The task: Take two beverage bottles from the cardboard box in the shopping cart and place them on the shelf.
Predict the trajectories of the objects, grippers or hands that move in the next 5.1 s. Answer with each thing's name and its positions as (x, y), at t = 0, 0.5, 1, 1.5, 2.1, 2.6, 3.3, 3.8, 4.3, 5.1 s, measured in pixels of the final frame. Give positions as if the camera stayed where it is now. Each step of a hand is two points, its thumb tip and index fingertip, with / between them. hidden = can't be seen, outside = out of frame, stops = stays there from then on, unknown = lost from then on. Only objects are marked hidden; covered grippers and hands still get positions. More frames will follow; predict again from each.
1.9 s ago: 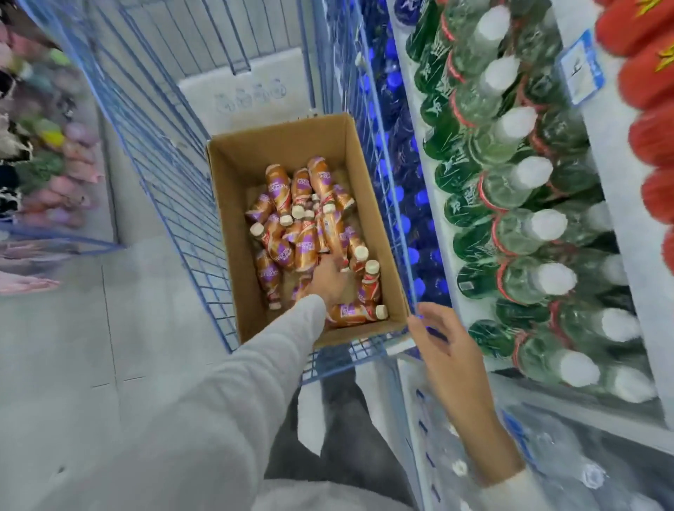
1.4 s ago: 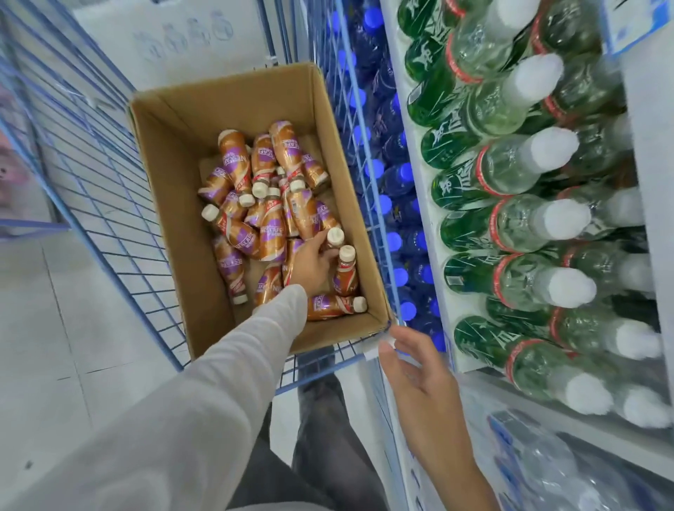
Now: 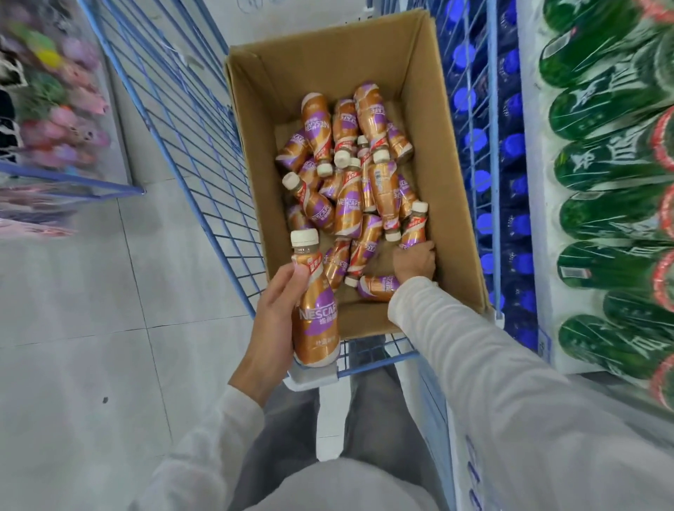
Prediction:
orange and purple Nescafe bottle: (314, 303) (314, 305) (354, 455) outside hidden hidden hidden hidden hidden hidden
orange and purple Nescafe bottle: (414, 231) (420, 240) (535, 425) outside hidden hidden hidden hidden hidden hidden
left hand: (303, 268)/(315, 260) (298, 260)/(315, 255) (360, 419)/(364, 358) unknown
right hand: (397, 248)/(425, 247) (393, 250)/(422, 241) (452, 434)/(521, 381) outside unknown

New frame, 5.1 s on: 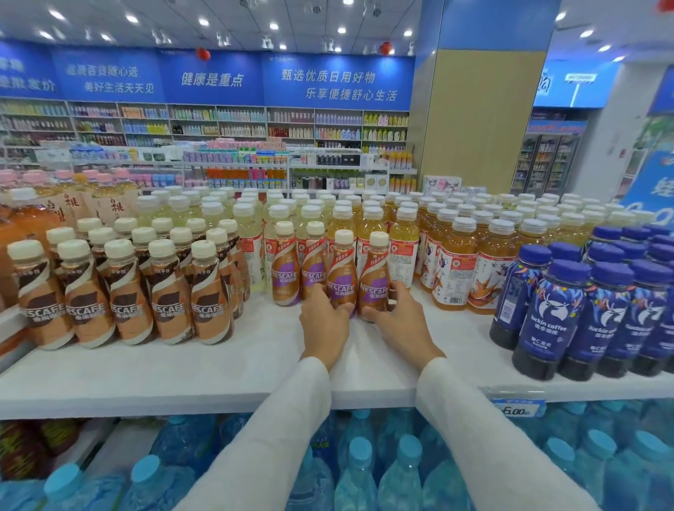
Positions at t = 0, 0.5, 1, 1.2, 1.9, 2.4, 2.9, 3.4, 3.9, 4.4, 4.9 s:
orange and purple Nescafe bottle: (374, 276) (374, 266) (373, 263) (372, 262) (372, 264) (373, 263) (375, 268) (375, 268) hidden hidden hidden
left hand: (353, 303)/(334, 286) (351, 292)/(331, 284) (350, 288)/(330, 283) (351, 287)/(330, 282) (291, 293)/(274, 273) (292, 291)/(272, 273) (290, 305)/(273, 284) (208, 445)/(196, 412) unknown
right hand: (360, 309)/(379, 281) (362, 296)/(379, 272) (361, 292)/(377, 270) (360, 293)/(374, 270) (361, 292)/(375, 266) (362, 292)/(376, 267) (370, 316)/(389, 288) (368, 407)/(373, 362) outside unknown

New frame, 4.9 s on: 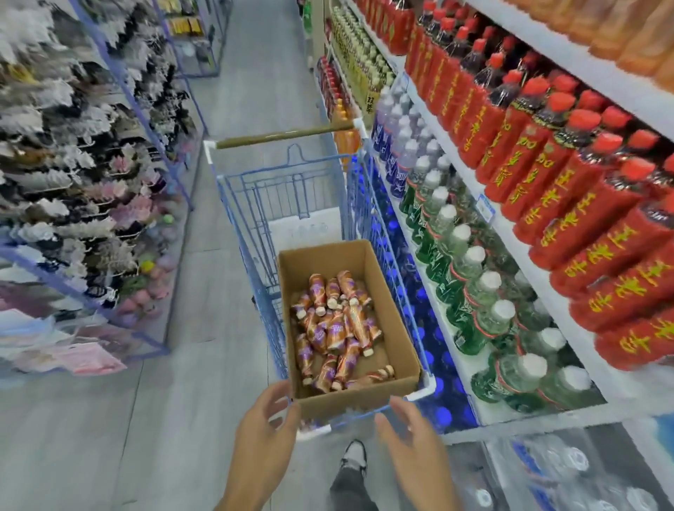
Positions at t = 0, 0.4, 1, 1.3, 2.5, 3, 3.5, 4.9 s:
orange and purple Nescafe bottle: (313, 330) (313, 330) (313, 330) (311, 332) (289, 345) (301, 326) (326, 341) hidden
orange and purple Nescafe bottle: (359, 326) (359, 326) (359, 326) (359, 326) (355, 314) (361, 331) (399, 329) hidden
left hand: (297, 403)/(297, 384) (321, 340)/(317, 333) (323, 319)/(307, 332) (320, 325)/(304, 330) (293, 326)/(290, 327) (306, 309)/(302, 308) (337, 326)/(334, 318) unknown
right hand: (376, 418)/(384, 402) (383, 364)/(389, 355) (355, 359)/(363, 351) (352, 355)/(361, 347) (342, 308)/(359, 319) (354, 311)/(352, 318) (387, 320)/(392, 325) unknown

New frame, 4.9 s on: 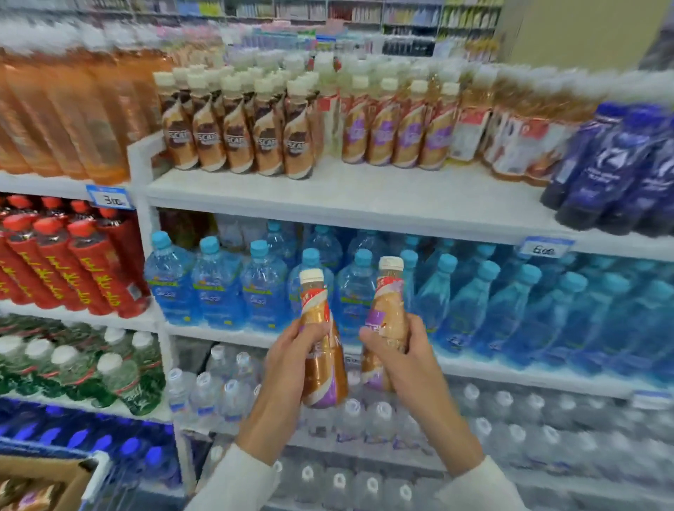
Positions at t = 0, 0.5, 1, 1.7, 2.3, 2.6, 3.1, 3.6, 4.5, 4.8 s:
orange and purple Nescafe bottle: (320, 340) (401, 183) (394, 155) (397, 155) (392, 153) (377, 150) (376, 150) (376, 149) (351, 133) (350, 132)
orange and purple Nescafe bottle: (385, 325) (463, 175) (441, 158) (433, 161) (452, 154) (474, 136) (467, 132) stops
left hand: (332, 328)/(335, 327) (410, 173)/(407, 170) (410, 152)/(396, 134) (409, 189)/(383, 161) (403, 186)/(380, 159) (389, 182)/(365, 158) (387, 182)/(364, 157) (387, 179)/(364, 155) (362, 158)/(346, 137) (361, 158)/(344, 140)
right hand: (362, 330)/(380, 319) (439, 181)/(460, 168) (420, 165)/(445, 149) (414, 198)/(433, 168) (437, 182)/(458, 162) (459, 158)/(481, 139) (451, 158)/(466, 142) (454, 158)/(467, 139) (454, 155)/(466, 142) (455, 156)/(463, 144)

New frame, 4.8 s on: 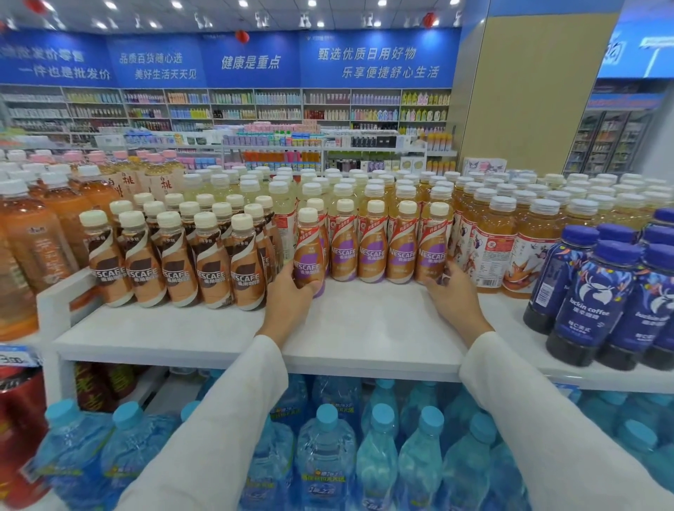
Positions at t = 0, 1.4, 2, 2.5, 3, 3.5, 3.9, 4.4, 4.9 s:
left hand: (322, 281)/(303, 260) (257, 409)/(259, 380) outside unknown
right hand: (424, 271)/(431, 256) (459, 402)/(454, 367) outside outside outside outside outside outside outside

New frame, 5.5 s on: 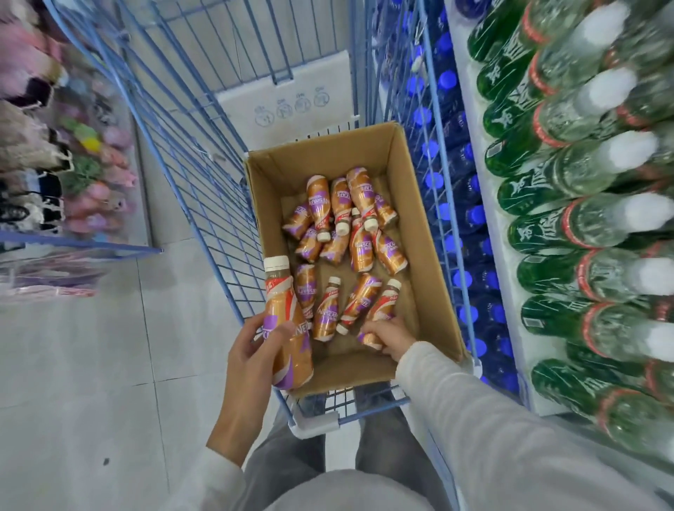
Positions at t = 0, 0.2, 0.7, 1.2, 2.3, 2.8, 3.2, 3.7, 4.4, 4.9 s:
orange and purple Nescafe bottle: (286, 325) (288, 336) (328, 410) outside hidden hidden hidden hidden hidden hidden
orange and purple Nescafe bottle: (380, 316) (395, 311) (492, 367) outside hidden hidden hidden hidden hidden hidden
left hand: (285, 324)/(276, 308) (286, 334)/(280, 322) (337, 435)/(331, 403) outside unknown
right hand: (357, 332)/(373, 324) (371, 335)/(383, 310) (474, 435)/(481, 356) outside unknown

